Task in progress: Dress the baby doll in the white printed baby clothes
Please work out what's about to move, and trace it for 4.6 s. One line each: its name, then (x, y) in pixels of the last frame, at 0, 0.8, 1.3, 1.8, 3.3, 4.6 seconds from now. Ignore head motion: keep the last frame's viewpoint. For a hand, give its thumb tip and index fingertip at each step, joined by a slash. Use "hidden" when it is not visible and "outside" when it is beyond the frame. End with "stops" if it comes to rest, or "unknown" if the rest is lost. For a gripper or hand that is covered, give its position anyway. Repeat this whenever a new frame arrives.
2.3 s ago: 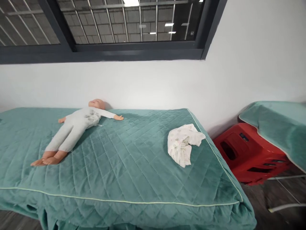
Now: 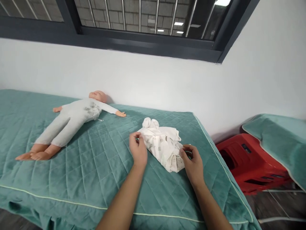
white printed baby shirt: (162, 144) (156, 140) (122, 161) (133, 168) (146, 181) (147, 168)
white printed baby pants: (175, 162) (167, 149) (205, 148) (225, 148) (207, 153) (207, 153)
left hand: (141, 135)/(142, 134) (152, 153)/(154, 153) (105, 110)/(105, 118) (133, 125)/(132, 131) (164, 144)/(163, 142) (118, 141)/(123, 137)
right hand: (181, 149)/(183, 147) (167, 159)/(167, 157) (237, 144)/(238, 148) (241, 139)/(239, 134) (162, 143)/(150, 131) (176, 143)/(170, 134)

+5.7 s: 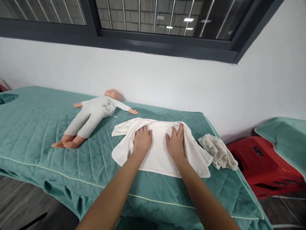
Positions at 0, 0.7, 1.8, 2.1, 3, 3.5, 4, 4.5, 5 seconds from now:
white printed baby shirt: (159, 147) (160, 133) (160, 133) (159, 133) (161, 130) (159, 131) (162, 132) stops
left hand: (150, 130)/(145, 127) (153, 120)/(148, 119) (158, 123)/(157, 122) (158, 121)/(154, 117) (157, 135)/(154, 128) (125, 129)/(125, 123) (132, 118)/(134, 115) (129, 118)/(128, 115) (132, 128)/(130, 130)
right hand: (169, 134)/(172, 127) (166, 122)/(172, 117) (162, 123)/(165, 118) (161, 122)/(167, 119) (160, 133)/(164, 128) (158, 152)/(159, 142) (148, 116)/(149, 114) (147, 117)/(148, 111) (151, 118)/(148, 116)

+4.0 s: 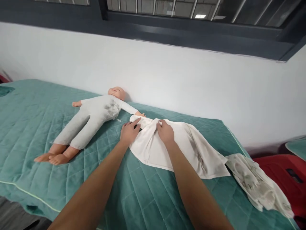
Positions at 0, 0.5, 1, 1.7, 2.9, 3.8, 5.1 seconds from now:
white printed baby shirt: (175, 144) (175, 145) (176, 145) (183, 147) (181, 146) (179, 146) (173, 147)
left hand: (139, 124)/(141, 119) (135, 123)/(134, 118) (139, 138)/(136, 139) (166, 160)/(168, 158) (146, 145)/(137, 137) (166, 163)/(169, 163) (193, 134)/(194, 131)
right hand: (158, 122)/(158, 120) (157, 124)/(158, 116) (162, 125)/(158, 122) (162, 130)/(164, 127) (161, 120)/(158, 122) (159, 132)/(159, 125) (226, 134)/(223, 131)

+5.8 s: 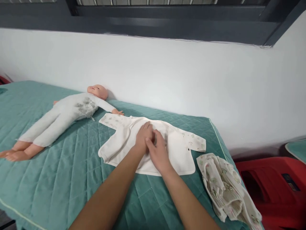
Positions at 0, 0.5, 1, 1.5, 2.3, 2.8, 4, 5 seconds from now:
white printed baby shirt: (149, 146) (150, 144) (152, 142) (154, 142) (154, 144) (155, 144) (153, 145) (160, 142)
right hand: (150, 137)/(153, 128) (147, 145)/(150, 135) (144, 152)/(147, 156) (149, 167)/(154, 175) (146, 135)/(152, 127) (155, 127)/(162, 120) (148, 130)/(152, 126) (132, 132)/(131, 127)

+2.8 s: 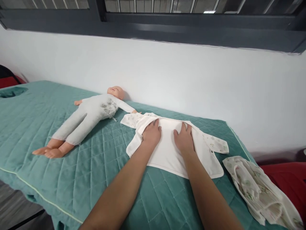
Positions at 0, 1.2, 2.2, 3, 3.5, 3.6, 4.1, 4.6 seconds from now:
baby doll with white cloth body: (95, 109) (95, 109) (95, 109) (100, 107) (93, 93) (98, 91) (171, 129) (174, 134)
left hand: (160, 126)/(157, 119) (156, 131)/(160, 126) (114, 127)/(118, 121) (81, 107)/(86, 109) (62, 91)/(79, 99) (63, 88)/(83, 96) (159, 132)/(163, 129) (164, 139)/(162, 135)
right hand: (177, 130)/(183, 123) (170, 132)/(172, 128) (157, 133)/(154, 129) unknown

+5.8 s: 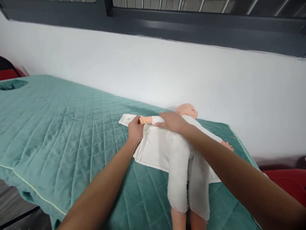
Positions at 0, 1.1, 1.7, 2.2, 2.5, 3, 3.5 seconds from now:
baby doll with white cloth body: (185, 142) (186, 142) (185, 140) (177, 139) (173, 144) stops
white printed baby shirt: (156, 147) (152, 144) (148, 141) (146, 130) (147, 128) (154, 132) (154, 131)
left hand: (144, 121)/(145, 122) (148, 123)/(146, 123) (155, 118)/(154, 124) (171, 112)/(169, 114) (174, 126)/(174, 125) (154, 162)/(155, 147) (170, 161)/(168, 164)
right hand: (155, 123)/(161, 122) (211, 129)/(211, 125) (205, 134)/(204, 130) (189, 136)/(187, 126) (186, 139)/(184, 127) stops

